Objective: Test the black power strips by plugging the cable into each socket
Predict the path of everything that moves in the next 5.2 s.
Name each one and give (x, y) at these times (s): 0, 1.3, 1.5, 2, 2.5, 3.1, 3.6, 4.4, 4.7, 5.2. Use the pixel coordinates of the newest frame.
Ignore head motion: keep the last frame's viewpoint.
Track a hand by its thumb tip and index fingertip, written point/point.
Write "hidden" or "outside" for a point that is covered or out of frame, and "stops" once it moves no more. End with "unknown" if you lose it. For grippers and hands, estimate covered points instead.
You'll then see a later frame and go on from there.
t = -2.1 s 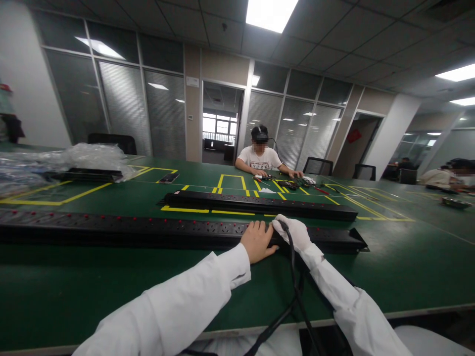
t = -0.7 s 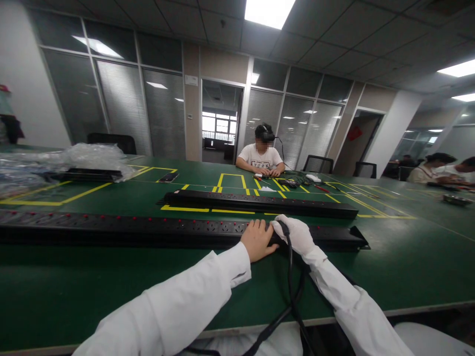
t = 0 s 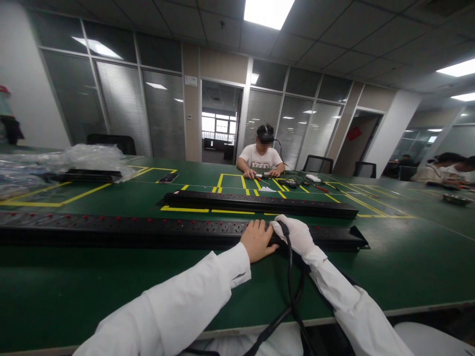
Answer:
black power cable with plug: (286, 229) (286, 231) (286, 230) (287, 228) (287, 229) (289, 230) (289, 229) (300, 226) stops
right hand: (275, 224)/(276, 223) (278, 224)/(273, 221) (278, 224)/(274, 221) (278, 220)/(276, 219) (279, 222)/(277, 220) (280, 222)/(278, 219) (281, 221)/(279, 219) (291, 219)/(288, 220) stops

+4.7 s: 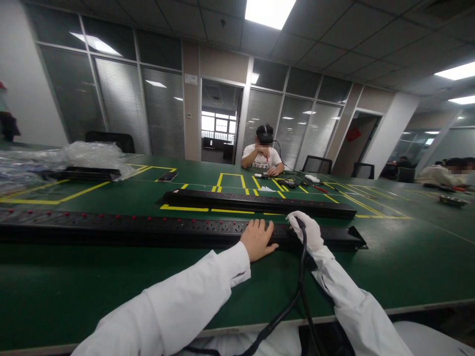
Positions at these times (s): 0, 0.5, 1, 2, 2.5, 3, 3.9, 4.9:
right hand: (292, 218)/(288, 218) (289, 219)/(286, 220) (287, 221)/(281, 214) (284, 221)/(277, 215) (285, 223)/(278, 217) (287, 227)/(280, 221) (288, 225)/(284, 224) (288, 225)/(284, 225)

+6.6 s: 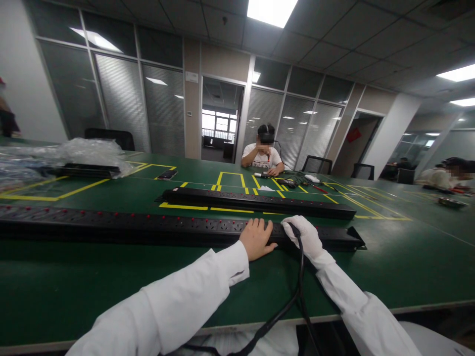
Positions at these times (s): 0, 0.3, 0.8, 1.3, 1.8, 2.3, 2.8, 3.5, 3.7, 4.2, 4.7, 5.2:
black power cable with plug: (297, 232) (297, 233) (297, 231) (297, 232) (297, 228) (297, 232) (300, 224) (300, 227) (300, 226) (314, 223) stops
right hand: (288, 225)/(283, 224) (288, 225)/(283, 224) (288, 225)/(284, 224) (288, 225)/(284, 224) (287, 223)/(284, 222) (288, 224)/(284, 224) (287, 219)/(285, 222) (289, 221)/(286, 222) (290, 220)/(287, 222) (304, 215)/(297, 220) (302, 218)/(299, 222) (299, 220)/(294, 216)

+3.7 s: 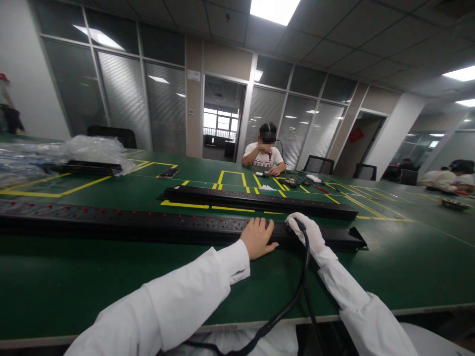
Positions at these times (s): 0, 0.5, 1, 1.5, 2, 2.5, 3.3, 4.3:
black power cable with plug: (302, 226) (316, 223) (315, 226) (314, 226) (314, 225) (316, 225) (313, 231) (314, 234)
right hand: (291, 220)/(288, 222) (305, 215)/(298, 221) (304, 219)/(300, 223) (301, 220)/(296, 217) (300, 217)/(294, 205) (300, 216)/(292, 206) (301, 225)/(294, 214) (305, 228)/(301, 221)

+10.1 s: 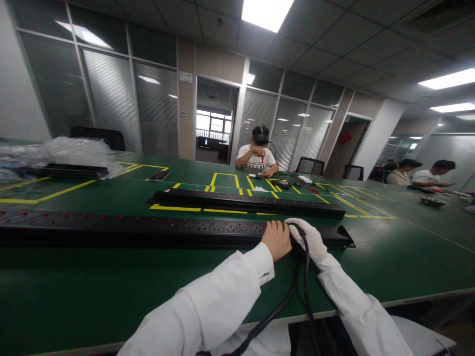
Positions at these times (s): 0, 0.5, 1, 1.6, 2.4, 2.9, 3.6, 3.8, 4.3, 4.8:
left hand: (289, 239)/(286, 224) (288, 238)/(284, 224) (290, 239)/(285, 225) (294, 240)/(286, 224) (302, 248)/(285, 224) (300, 246)/(286, 225) stops

